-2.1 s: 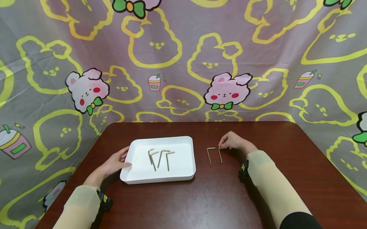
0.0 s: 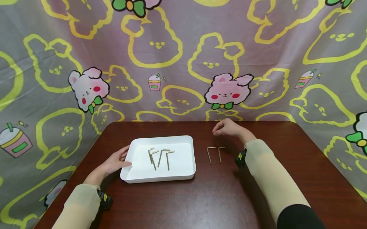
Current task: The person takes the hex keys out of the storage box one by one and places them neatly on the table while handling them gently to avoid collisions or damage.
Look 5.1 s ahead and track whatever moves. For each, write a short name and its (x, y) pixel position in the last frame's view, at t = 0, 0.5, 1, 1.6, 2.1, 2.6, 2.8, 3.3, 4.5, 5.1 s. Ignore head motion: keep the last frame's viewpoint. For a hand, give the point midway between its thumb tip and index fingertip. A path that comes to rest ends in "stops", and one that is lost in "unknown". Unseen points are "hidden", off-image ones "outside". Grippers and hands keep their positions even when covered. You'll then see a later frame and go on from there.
right hand: (214, 133) (201, 126) (188, 126) (175, 128) (167, 133) (161, 140) (161, 143) (165, 150) (169, 155) (170, 156)

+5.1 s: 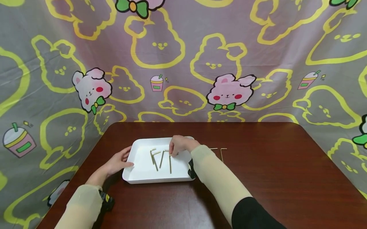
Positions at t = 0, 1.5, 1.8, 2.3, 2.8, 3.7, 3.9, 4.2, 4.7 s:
brass hex key: (170, 162) (171, 163) (169, 162) (171, 157) (174, 153) (188, 144) (191, 142) (196, 140) (208, 140)
right hand: (172, 156) (170, 155) (169, 153) (170, 149) (173, 145) (188, 136) (191, 134) (196, 132) (209, 132)

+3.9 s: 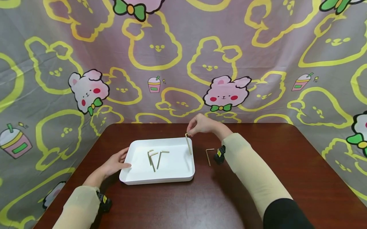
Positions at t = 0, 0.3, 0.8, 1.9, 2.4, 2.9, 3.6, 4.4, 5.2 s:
brass hex key: (188, 142) (193, 140) (205, 140) (229, 153) stops
right hand: (188, 135) (193, 133) (206, 133) (231, 146) (230, 149) (230, 149) (229, 150) (216, 140) (184, 133)

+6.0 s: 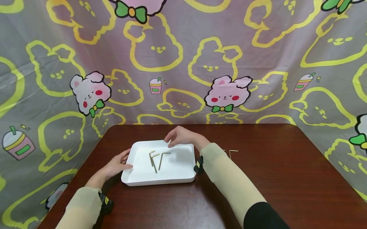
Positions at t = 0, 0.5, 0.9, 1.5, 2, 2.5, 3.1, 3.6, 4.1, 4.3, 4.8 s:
right hand: (166, 145) (162, 150) (161, 154) (165, 156) (166, 157) (167, 157) (166, 156) (164, 156) (164, 153) (164, 151) (167, 148)

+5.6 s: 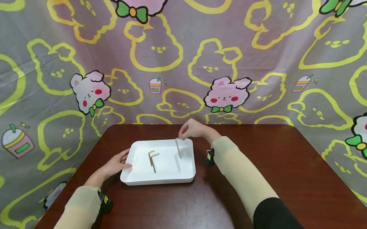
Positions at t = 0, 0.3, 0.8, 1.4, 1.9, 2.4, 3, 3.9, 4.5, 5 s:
brass hex key: (178, 147) (184, 144) (200, 143) (216, 148) (230, 157) (240, 157) stops
right hand: (180, 139) (186, 136) (202, 135) (218, 140) (233, 150) (244, 151) (247, 152) (245, 152) (244, 152) (234, 142)

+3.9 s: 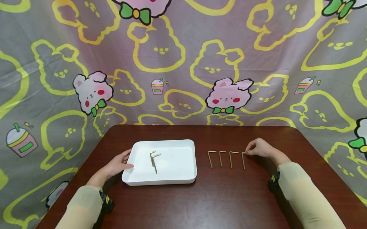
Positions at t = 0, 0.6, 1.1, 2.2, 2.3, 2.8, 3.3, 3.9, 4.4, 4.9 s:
right hand: (247, 154) (245, 154) (235, 143) (192, 131) (188, 133) (167, 139) (159, 146) (153, 152) (155, 155) (156, 158)

